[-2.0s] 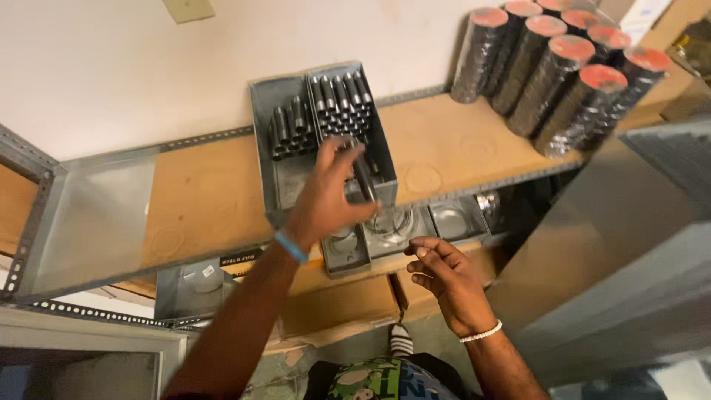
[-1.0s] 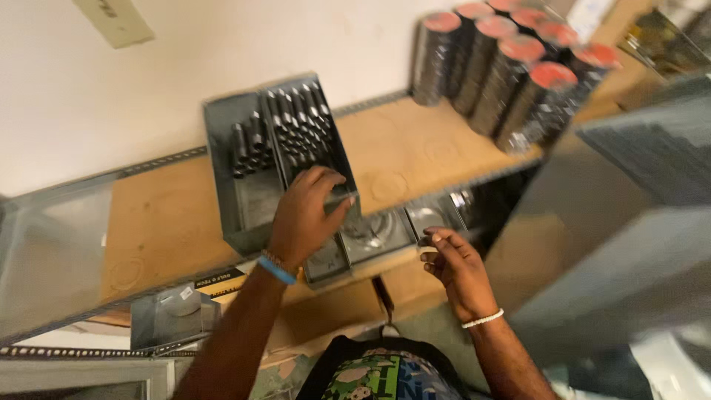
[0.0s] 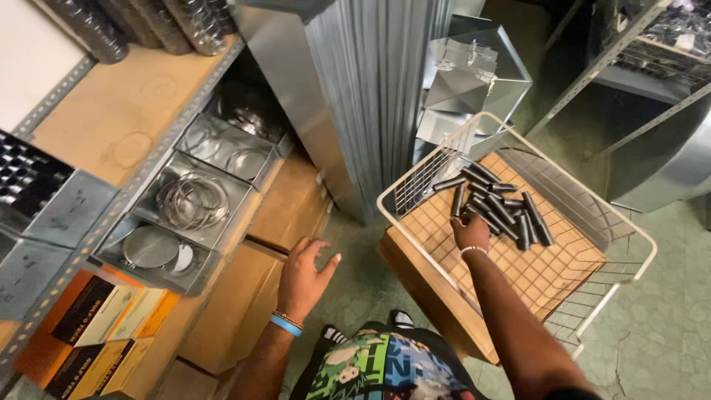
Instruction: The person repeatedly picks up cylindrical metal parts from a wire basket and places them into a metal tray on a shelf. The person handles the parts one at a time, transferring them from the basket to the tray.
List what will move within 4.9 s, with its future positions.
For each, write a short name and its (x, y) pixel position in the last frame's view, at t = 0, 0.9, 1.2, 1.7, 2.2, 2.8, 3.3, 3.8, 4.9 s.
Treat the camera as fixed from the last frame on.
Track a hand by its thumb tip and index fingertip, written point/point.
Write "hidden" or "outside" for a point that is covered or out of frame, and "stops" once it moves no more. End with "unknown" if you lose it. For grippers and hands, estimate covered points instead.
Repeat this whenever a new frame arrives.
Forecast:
black threaded metal pipe: (458, 200) (444, 198) (335, 233) (185, 254) (4, 183) hidden hidden hidden hidden
black threaded metal pipe: (449, 183) (449, 183) (449, 183) (449, 183) (449, 183) (449, 183) (449, 183) (449, 183) (421, 163)
left hand: (338, 259)/(329, 248) (325, 283)/(315, 273) (322, 292)/(289, 243) (223, 275)/(171, 237) (50, 197)/outside (58, 186)/(33, 169) (178, 213)/(162, 197) (322, 240)/(312, 220) (316, 273)/(295, 252)
right hand: (451, 219)/(462, 218) (445, 204)/(456, 199) (347, 241)/(341, 232) (214, 256)/(209, 249) (139, 155)/(140, 157) (168, 128)/(169, 132) (337, 157)/(333, 163) (425, 219)/(436, 218) (416, 165)/(428, 151)

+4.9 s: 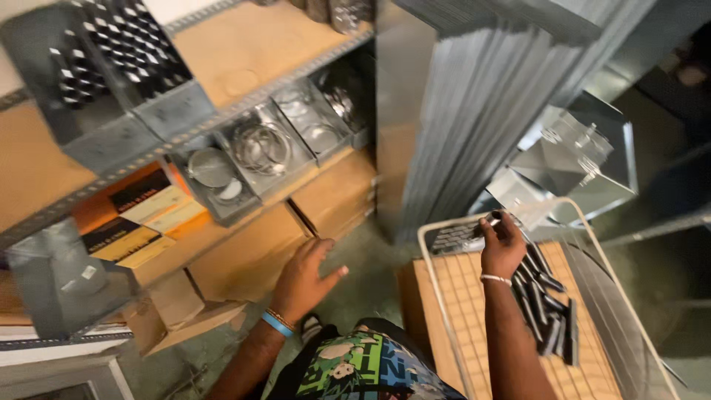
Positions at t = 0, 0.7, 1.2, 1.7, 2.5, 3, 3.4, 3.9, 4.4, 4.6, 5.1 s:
black threaded metal pipe: (489, 223) (191, 208) (11, 30) (48, 45) hidden hidden hidden hidden hidden hidden hidden
black threaded metal pipe: hidden hidden hidden hidden hidden hidden hidden (502, 273) (336, 247) (289, 250) (163, 116)
left hand: (344, 272)/(335, 244) (256, 248)/(229, 184) (83, 82)/(9, 22) (79, 85)/(73, 66) (314, 226)/(320, 196) (375, 289)/(383, 264) (391, 329)/(395, 304) (329, 327)/(329, 305) (312, 301)/(304, 226) (294, 279)/(283, 217) (192, 144)/(151, 85)
right hand: (481, 222)/(500, 215) (252, 204)/(246, 203) (235, 113)/(232, 116) (241, 87)/(239, 92) (414, 229)/(420, 232) (485, 309)/(506, 306) (502, 302)/(513, 295) (504, 284)/(510, 286) (334, 251)/(331, 251) (289, 244)/(289, 246) (250, 142)/(248, 142)

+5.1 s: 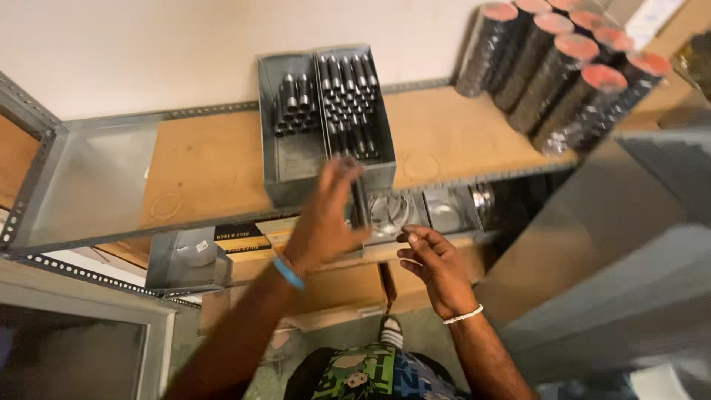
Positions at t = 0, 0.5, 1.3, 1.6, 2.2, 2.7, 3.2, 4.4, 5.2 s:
black threaded metal pipe: (359, 200) (357, 140) hidden hidden hidden hidden hidden hidden hidden
black threaded metal pipe: outside outside outside outside outside outside (519, 387) (302, 76) hidden
left hand: (369, 233)/(364, 171) (348, 151)/(352, 121) (448, 293)/(456, 265) (480, 375)/(495, 347) outside outside outside/(443, 346) (304, 115)/(298, 67) (385, 184)/(381, 149)
right hand: (411, 239)/(405, 231) (432, 185)/(428, 186) (509, 302)/(517, 303) outside outside outside (514, 368)/(518, 363) (426, 169)/(418, 169) (477, 237)/(471, 236)

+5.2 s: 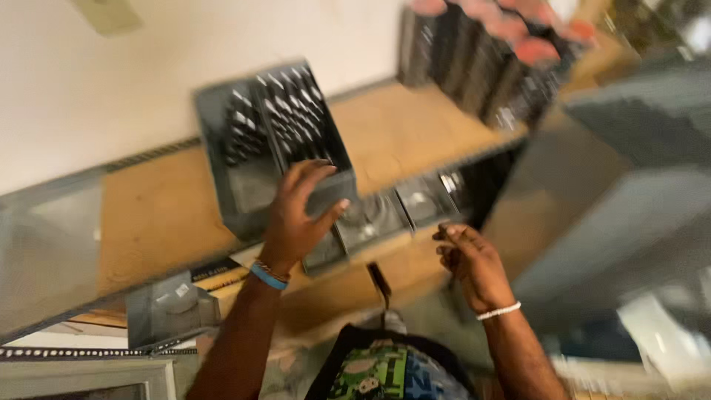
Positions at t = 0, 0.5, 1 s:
left hand: (345, 203)/(334, 169) (465, 365)/(466, 325) outside
right hand: (449, 231)/(444, 230) (560, 396)/(566, 393) outside

